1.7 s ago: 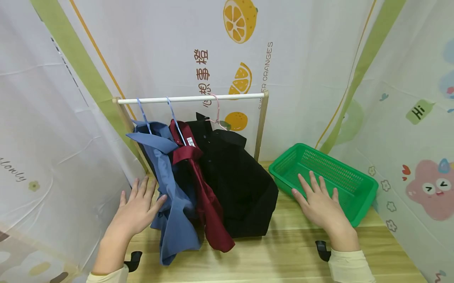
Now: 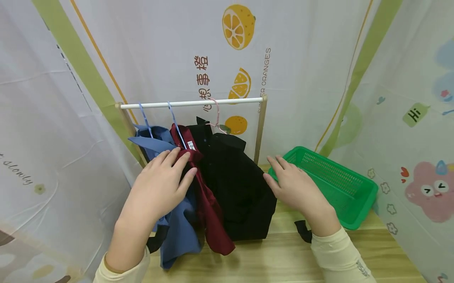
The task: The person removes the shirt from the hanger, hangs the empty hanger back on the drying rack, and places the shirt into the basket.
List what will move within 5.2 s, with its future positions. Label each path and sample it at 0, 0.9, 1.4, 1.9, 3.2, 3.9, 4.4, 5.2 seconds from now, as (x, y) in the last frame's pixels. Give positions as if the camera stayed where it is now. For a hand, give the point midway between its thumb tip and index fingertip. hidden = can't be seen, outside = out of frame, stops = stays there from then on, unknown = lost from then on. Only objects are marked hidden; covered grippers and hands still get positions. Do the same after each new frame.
black shirt: (233, 184) (235, 183) (239, 178) (245, 168) (267, 188) (262, 209) (252, 218) (252, 221)
pink hanger: (219, 132) (219, 132) (223, 126) (235, 122) (264, 143) (260, 173) (250, 187) (248, 194)
left hand: (188, 163) (219, 169) (213, 155) (200, 143) (200, 147) (195, 186) (190, 198) (194, 205)
right hand: (264, 167) (254, 173) (265, 166) (287, 160) (340, 169) (323, 179) (297, 190) (290, 198)

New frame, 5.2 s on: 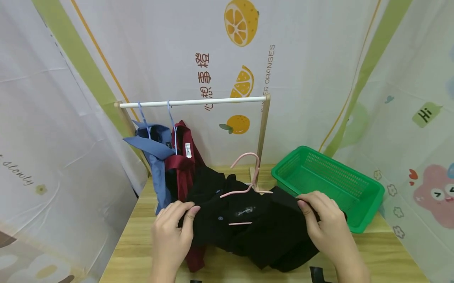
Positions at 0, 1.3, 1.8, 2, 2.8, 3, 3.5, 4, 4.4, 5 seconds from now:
pink hanger: (250, 197) (252, 206) (252, 207) (251, 205) (247, 205) stops
left hand: (194, 207) (200, 216) (199, 218) (198, 218) (195, 215) stops
right hand: (294, 201) (277, 209) (278, 207) (281, 207) (284, 210) (285, 206) (286, 208) (293, 213) (288, 213) (283, 208)

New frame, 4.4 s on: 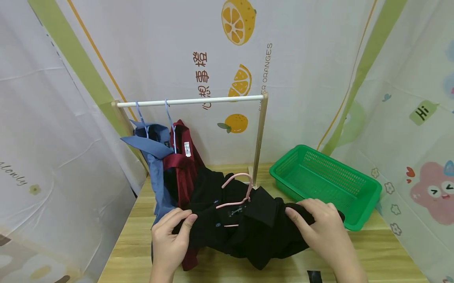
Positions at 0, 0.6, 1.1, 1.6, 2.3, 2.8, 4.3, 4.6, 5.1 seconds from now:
black shirt: (248, 225) (248, 225) (250, 225) (258, 221) (262, 219) (264, 222) (258, 228) stops
pink hanger: (244, 204) (245, 204) (250, 203) (273, 193) (285, 186) (281, 188) (250, 207) (247, 206) (249, 208)
left hand: (193, 215) (193, 214) (198, 215) (179, 211) (178, 214) (193, 224) (214, 218) (211, 217) (209, 220)
right hand: (285, 211) (280, 207) (285, 207) (308, 197) (323, 194) (319, 192) (287, 197) (272, 197) (271, 206)

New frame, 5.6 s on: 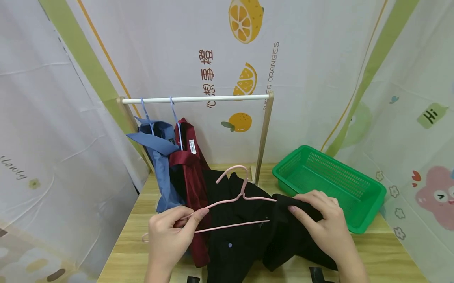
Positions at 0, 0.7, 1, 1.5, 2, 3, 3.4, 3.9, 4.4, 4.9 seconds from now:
pink hanger: (240, 208) (219, 202) (197, 197) (204, 199) (215, 203) (275, 176) (276, 150) (257, 142) (258, 131) (252, 138)
left hand: (200, 218) (176, 217) (154, 215) (158, 216) (167, 219) (193, 166) (171, 124) (167, 106) stops
right hand: (288, 206) (321, 193) (321, 192) (303, 193) (310, 195) (357, 200) (360, 197) (323, 185) (310, 171) (293, 172)

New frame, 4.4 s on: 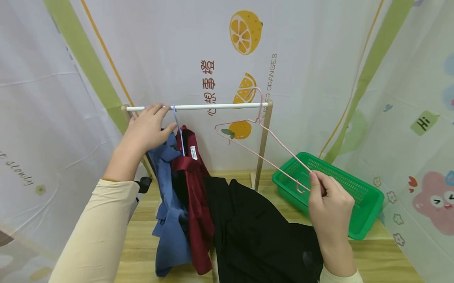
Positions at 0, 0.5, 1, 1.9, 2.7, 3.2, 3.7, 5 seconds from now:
pink hanger: (258, 137) (252, 144) (234, 145) stops
left hand: (170, 115) (168, 115) (168, 116) (169, 118) (209, 164) (239, 213) (235, 214) (254, 238)
right hand: (308, 175) (292, 176) (264, 184) (260, 185) (276, 189) (286, 226) (290, 246) (271, 240)

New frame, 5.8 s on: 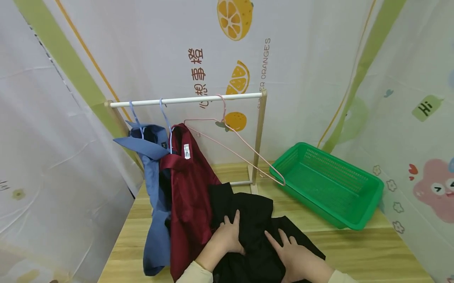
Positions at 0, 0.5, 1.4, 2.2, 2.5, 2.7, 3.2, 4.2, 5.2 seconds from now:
black shirt: (258, 238) (260, 242) (259, 243) (270, 234) (293, 227) (312, 216) (346, 191) (338, 166) (320, 173)
left hand: (240, 231) (248, 241) (244, 247) (254, 232) (277, 222) (297, 212) (335, 190) (327, 159) (321, 192)
right hand: (266, 256) (268, 248) (265, 249) (285, 236) (309, 232) (328, 224) (369, 201) (349, 173) (327, 188)

